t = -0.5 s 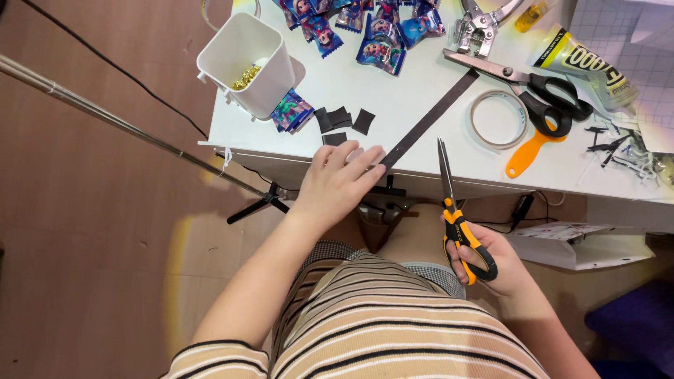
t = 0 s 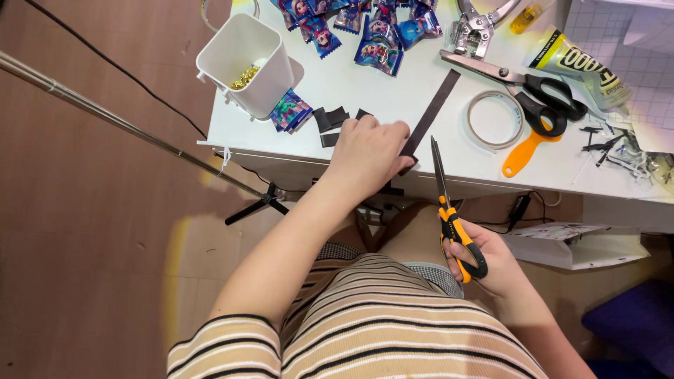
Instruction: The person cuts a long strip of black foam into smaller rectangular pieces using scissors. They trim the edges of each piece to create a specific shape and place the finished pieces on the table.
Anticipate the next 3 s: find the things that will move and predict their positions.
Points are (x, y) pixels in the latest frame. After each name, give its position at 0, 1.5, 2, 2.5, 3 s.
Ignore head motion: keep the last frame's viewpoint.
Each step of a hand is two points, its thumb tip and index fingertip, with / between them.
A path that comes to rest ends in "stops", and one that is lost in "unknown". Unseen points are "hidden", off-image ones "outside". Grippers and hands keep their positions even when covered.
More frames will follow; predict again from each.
long black foam strip: (431, 115) (410, 134) (415, 144) (415, 144) (419, 135)
orange and black scissors: (448, 214) (427, 242) (418, 219) (415, 216) (440, 207)
left hand: (406, 161)/(401, 140) (371, 177)/(371, 168) (367, 182)/(372, 172) (364, 182)/(370, 172) (378, 176)/(380, 165)
right hand: (449, 246)/(441, 219) (446, 274)/(421, 254) (437, 251)/(415, 229) (428, 247)/(411, 220) (446, 240)/(434, 210)

